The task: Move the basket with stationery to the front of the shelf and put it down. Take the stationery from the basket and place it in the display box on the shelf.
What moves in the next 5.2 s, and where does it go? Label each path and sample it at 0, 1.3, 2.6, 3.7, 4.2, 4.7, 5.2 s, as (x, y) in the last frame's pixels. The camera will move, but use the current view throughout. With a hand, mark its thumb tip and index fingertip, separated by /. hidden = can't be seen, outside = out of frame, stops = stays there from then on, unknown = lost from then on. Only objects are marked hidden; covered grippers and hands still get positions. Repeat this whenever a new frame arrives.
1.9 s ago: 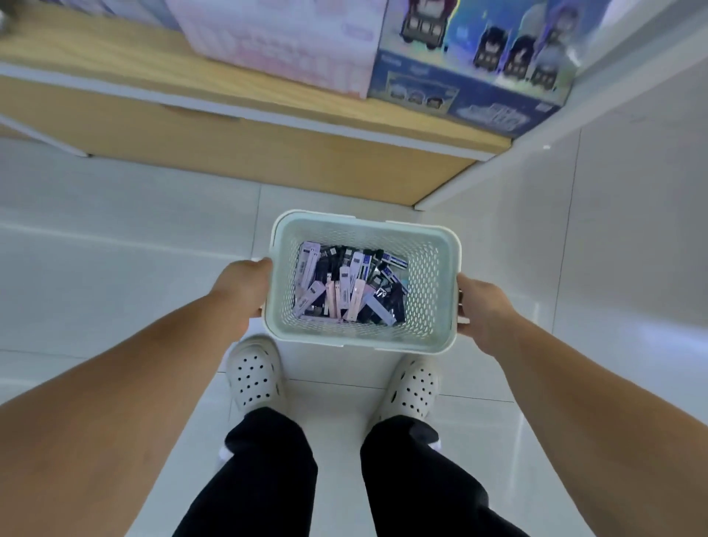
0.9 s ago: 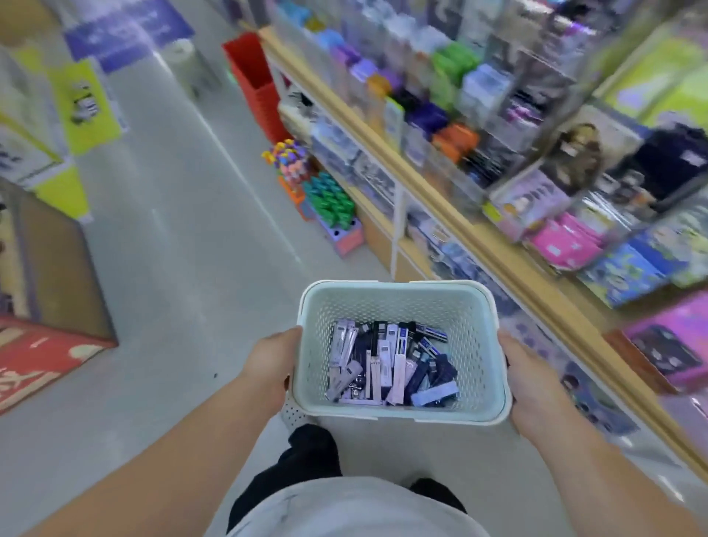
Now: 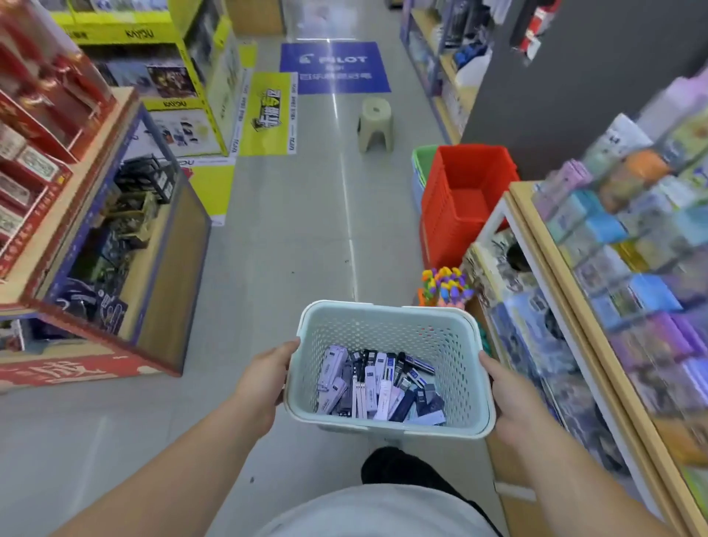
pale green plastic basket: (388, 369) (318, 75) outside (435, 40) (429, 97) (428, 111) (428, 109)
left hand: (300, 341)/(313, 356) (270, 72)/(274, 80) outside (434, 31)/(430, 34) (429, 85)/(425, 87) (427, 97)/(425, 98) (426, 100)/(423, 101)
right hand: (479, 353)/(459, 358) (359, 66)/(354, 73) outside (449, 46)/(444, 47) (440, 106)/(433, 109) (438, 122)/(433, 128) (438, 109)/(437, 110)

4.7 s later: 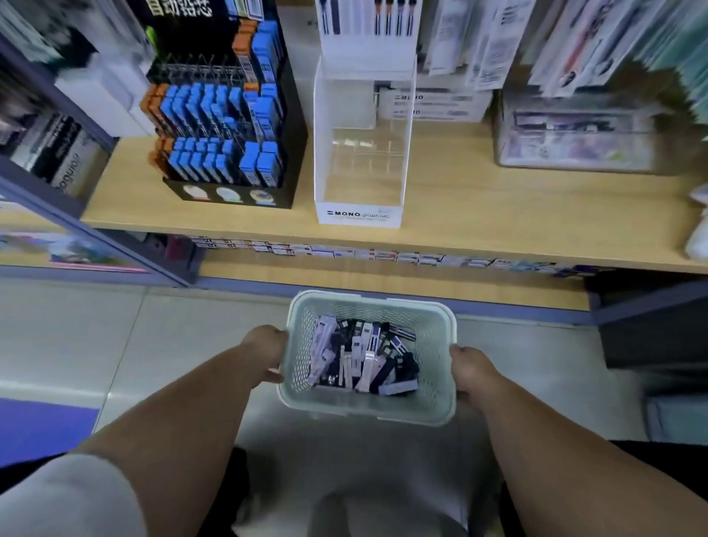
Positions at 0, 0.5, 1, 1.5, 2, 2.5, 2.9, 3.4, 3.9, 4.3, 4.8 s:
right hand: (452, 343)/(447, 362) (395, 324)/(394, 329) (347, 362)/(383, 343) (330, 369)/(369, 347) (329, 362)/(360, 357) (337, 364)/(353, 364) (327, 362)/(350, 344) (326, 364)/(340, 349) (319, 361)/(335, 353) (322, 364)/(341, 358) (323, 367)/(331, 360)

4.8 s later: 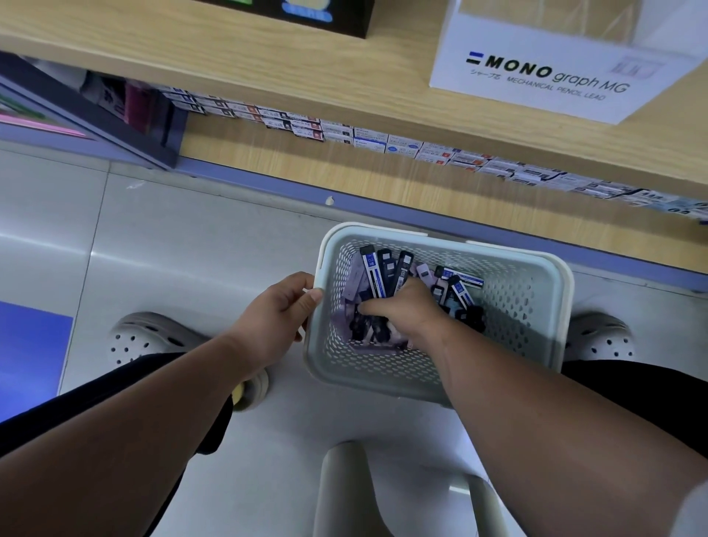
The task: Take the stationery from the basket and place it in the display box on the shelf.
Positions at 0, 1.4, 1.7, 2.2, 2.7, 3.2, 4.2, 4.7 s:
pale green plastic basket: (437, 314) (425, 305) stops
bunch of pencil lead cases: (386, 283) (447, 308) (460, 304) (460, 295) (474, 354) hidden hidden hidden
navy pencil lead case: hidden (417, 318) (426, 288) (384, 274) (341, 294) hidden hidden hidden
pale pink pencil lead case: hidden (433, 368) (442, 360) (448, 360) (477, 439) hidden outside outside
left hand: (317, 291)/(322, 305) (408, 331)/(407, 333) (415, 315)/(421, 313) (362, 304)/(370, 307) (329, 285)/(321, 336) unknown
right hand: (360, 314)/(370, 305) (414, 296)/(414, 310) (433, 289)/(422, 305) (431, 285)/(434, 291) (430, 343)/(435, 369) unknown

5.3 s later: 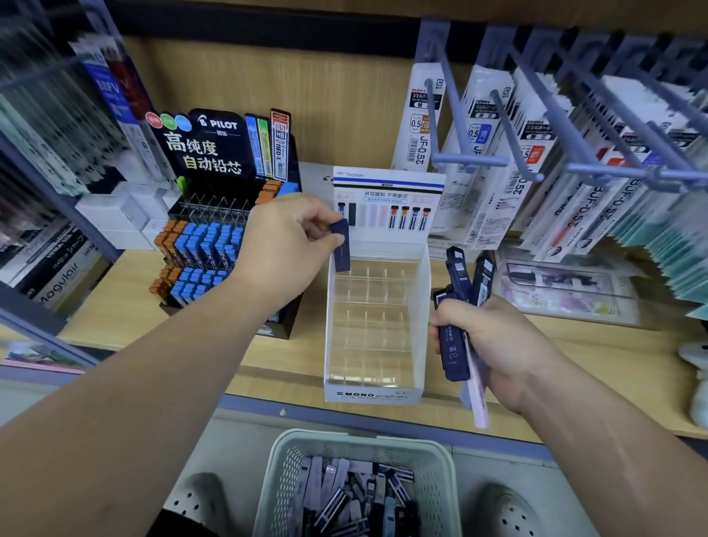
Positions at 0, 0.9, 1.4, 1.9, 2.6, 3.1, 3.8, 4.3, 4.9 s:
bunch of pencil lead cases: (461, 321) (453, 321) (460, 314) (475, 305) (488, 297) (481, 288) (474, 294) (480, 293) (481, 292)
navy pencil lead case: (342, 245) (341, 250) (361, 252) stops
navy pencil lead case: (452, 347) (445, 349) (447, 331) (457, 311) (433, 276) (366, 250) (336, 253) (339, 259) (340, 258)
pale pink pencil lead case: (477, 397) (469, 400) (446, 372) (460, 369) (454, 344) (448, 327) (450, 341) stops
left hand: (338, 239)/(339, 223) (331, 244)/(326, 238) (441, 345)/(420, 331) (446, 322)/(440, 322) (421, 302)/(423, 303) (335, 260)/(336, 255) (328, 234)/(339, 225) (334, 244)/(344, 234) (331, 234)/(329, 229)
right hand: (426, 327)/(431, 327) (417, 323)/(423, 321) (427, 298)/(435, 309) (453, 249)/(447, 288) (469, 261)/(464, 279) (470, 249)/(468, 262) (457, 254)/(459, 269) (461, 254)/(463, 266) (463, 254)/(464, 270)

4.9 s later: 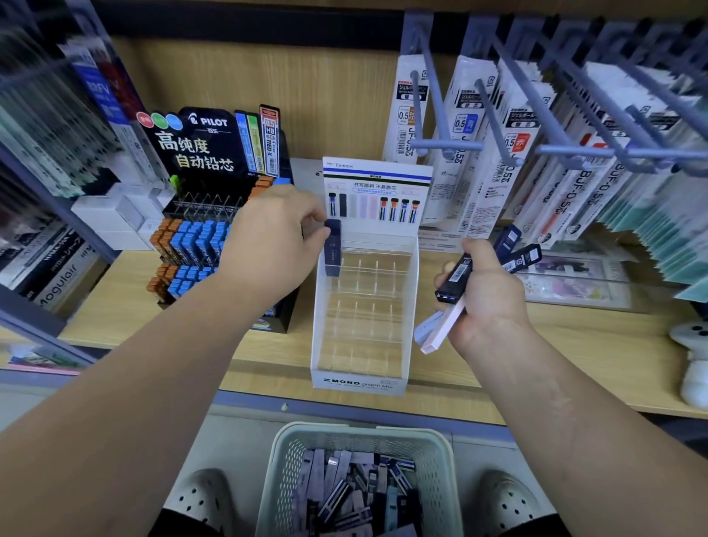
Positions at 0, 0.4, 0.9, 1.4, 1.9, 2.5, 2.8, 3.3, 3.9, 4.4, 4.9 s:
bunch of pencil lead cases: (472, 280) (493, 275) (492, 279) (463, 277) (465, 281) (453, 281) (459, 284) (460, 281) (493, 282) (596, 336) (618, 348)
pale pink pencil lead case: (444, 327) (458, 318) (412, 270) (414, 274) (408, 273) (375, 278) (343, 219) (350, 244) stops
black, blue and white striped lead case: hidden hidden (460, 321) (460, 321) (460, 321) (460, 321) (460, 321) (460, 321) (460, 321) (501, 335) (502, 334)
black, blue and white striped lead case: (455, 279) (471, 276) (471, 280) (443, 289) (449, 297) (439, 305) (446, 305) (448, 305) (479, 296) (579, 353) (601, 368)
left hand: (324, 227)/(321, 223) (458, 348)/(446, 335) (388, 278)/(391, 267) (415, 311)/(396, 294) (426, 290)/(403, 221) (375, 250)/(386, 239) (337, 204)/(336, 195) (343, 232)/(350, 221) (391, 250)/(391, 242) (491, 330)/(490, 307) (487, 338)/(486, 324)
right hand: (454, 243)/(455, 258) (482, 238)/(473, 258) (473, 245)/(472, 264) (433, 244)/(435, 256) (429, 248)/(432, 262) (413, 255)/(423, 267) (421, 258)/(434, 264) (424, 254)/(435, 258) (454, 250)/(469, 259) (553, 311)/(566, 322) (575, 323)/(585, 332)

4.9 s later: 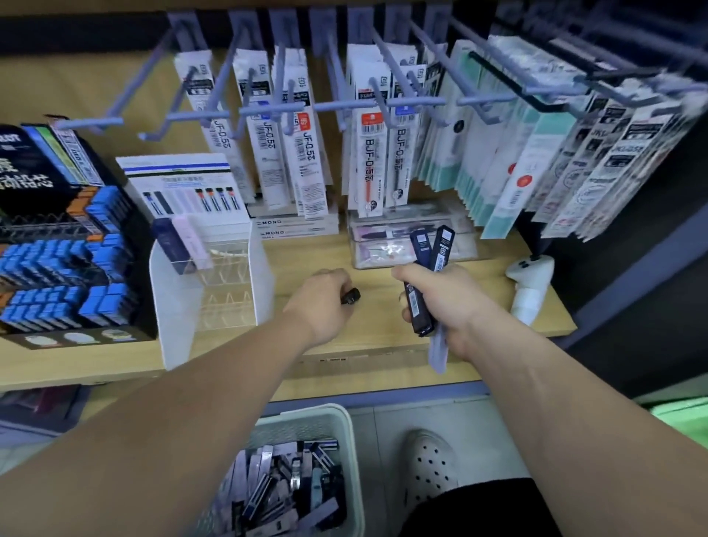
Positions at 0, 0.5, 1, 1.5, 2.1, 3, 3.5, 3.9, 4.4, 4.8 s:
bunch of pencil lead cases: (428, 288) (381, 282) (328, 274) (312, 269) (311, 268) (278, 263) (271, 263) (263, 266) (294, 264) (307, 262)
black, blue and white striped lead case: (350, 297) (229, 291) (132, 220) (157, 224) (166, 227) (94, 222) stops
black, blue and white striped lead case: (418, 308) (373, 303) (321, 295) (308, 290) (307, 288) (256, 271) (242, 277) (228, 286) (194, 213) (218, 229)
left hand: (350, 305)/(350, 293) (261, 266)/(261, 254) (179, 211)/(159, 194) (197, 226)/(195, 211) (205, 225)/(205, 210) (265, 294)/(251, 263) (237, 297)/(245, 235) (225, 273)/(227, 249) (187, 210)/(180, 187) (210, 218)/(212, 198)
right hand: (392, 273)/(403, 280) (341, 267)/(356, 274) (291, 261)/(304, 266) (273, 255)/(287, 258) (273, 253)/(287, 258) (248, 212)/(259, 247) (230, 221)/(245, 250) (217, 233)/(225, 260) (254, 220)/(274, 243) (267, 219)/(288, 241)

